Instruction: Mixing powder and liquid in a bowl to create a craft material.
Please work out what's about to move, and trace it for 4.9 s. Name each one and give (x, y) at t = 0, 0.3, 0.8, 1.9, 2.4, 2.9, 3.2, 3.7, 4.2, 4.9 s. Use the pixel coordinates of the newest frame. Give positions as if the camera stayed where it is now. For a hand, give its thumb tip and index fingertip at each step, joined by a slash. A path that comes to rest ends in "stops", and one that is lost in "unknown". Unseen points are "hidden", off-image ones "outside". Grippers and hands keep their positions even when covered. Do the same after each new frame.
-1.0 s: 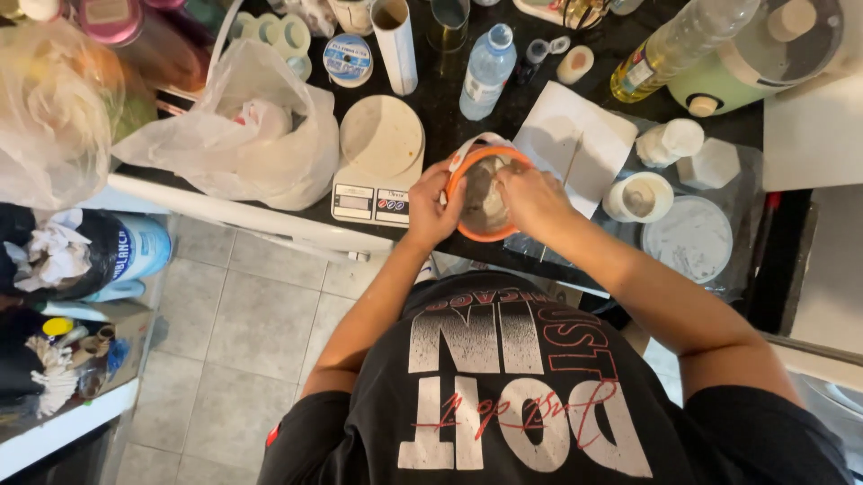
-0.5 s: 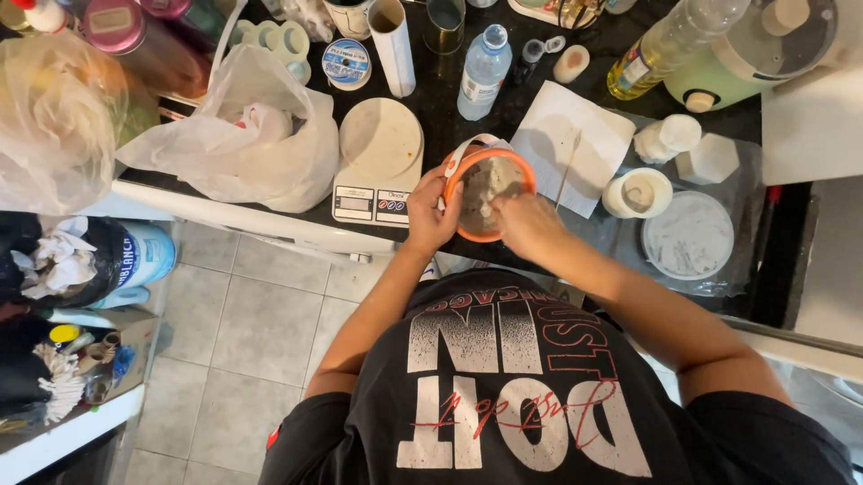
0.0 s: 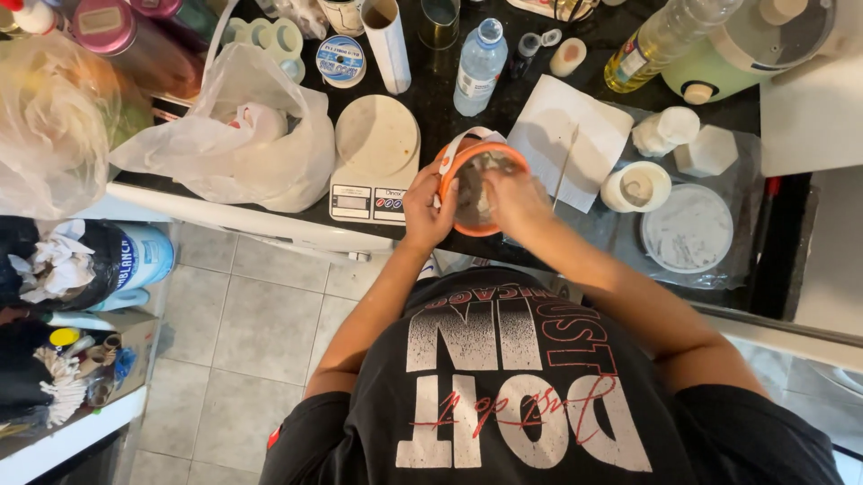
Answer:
small stirring stick: (487, 170) (485, 168) (495, 159) (487, 186) (493, 160) (488, 177) (493, 173) (493, 175) (495, 187) (486, 155)
left hand: (456, 179)/(446, 198) (456, 179)/(444, 197) (461, 171)/(452, 187) (448, 169)/(441, 185) (452, 170)/(444, 184) (452, 173)/(445, 187) (452, 173)/(448, 185) (470, 164)/(459, 180) (468, 169)/(461, 178) (439, 167)/(432, 186)
right hand: (483, 197)/(483, 198) (481, 197)/(482, 199) (507, 179)/(503, 168) (497, 203)/(495, 202) (506, 183)/(498, 175) (501, 200)/(497, 197) (506, 199)/(505, 202) (501, 195)/(495, 191) (498, 210)/(498, 200) (485, 178)/(488, 179)

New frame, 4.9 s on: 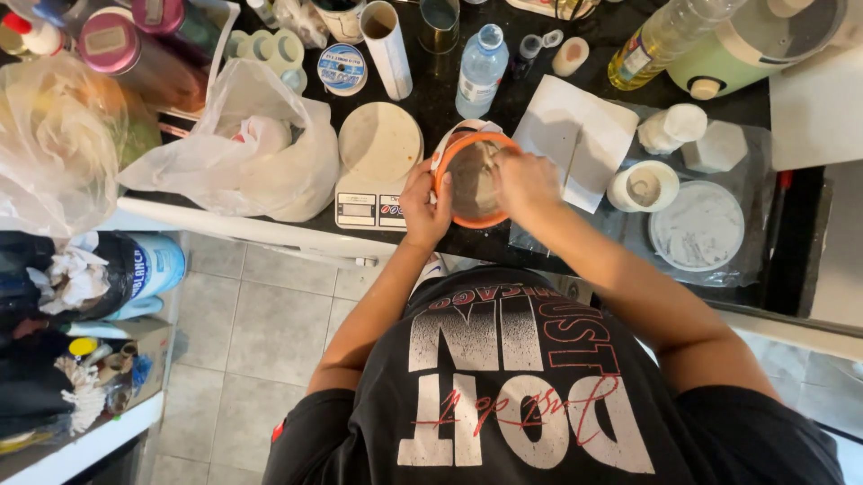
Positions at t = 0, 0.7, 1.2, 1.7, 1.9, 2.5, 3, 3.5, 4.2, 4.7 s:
small stirring stick: (489, 160) (489, 159) (470, 196) (481, 180) (488, 197) (465, 200) (478, 166) (483, 164) (485, 211) (480, 202)
left hand: (442, 175)/(436, 194) (446, 173)/(438, 194) (438, 168)/(431, 190) (444, 171)/(431, 193) (449, 167)/(432, 191) (455, 157)/(432, 176) (458, 155)/(434, 174) (459, 162)/(439, 179) (457, 182)/(449, 197) (444, 182)/(438, 200)
right hand: (489, 184)/(492, 184) (493, 187)/(497, 189) (479, 211)/(482, 216) (495, 211)/(496, 212) (505, 226)/(510, 226) (485, 215)/(482, 212) (481, 199)/(483, 200) (486, 194)/(488, 197) (489, 210)/(485, 211) (502, 211)/(496, 210)

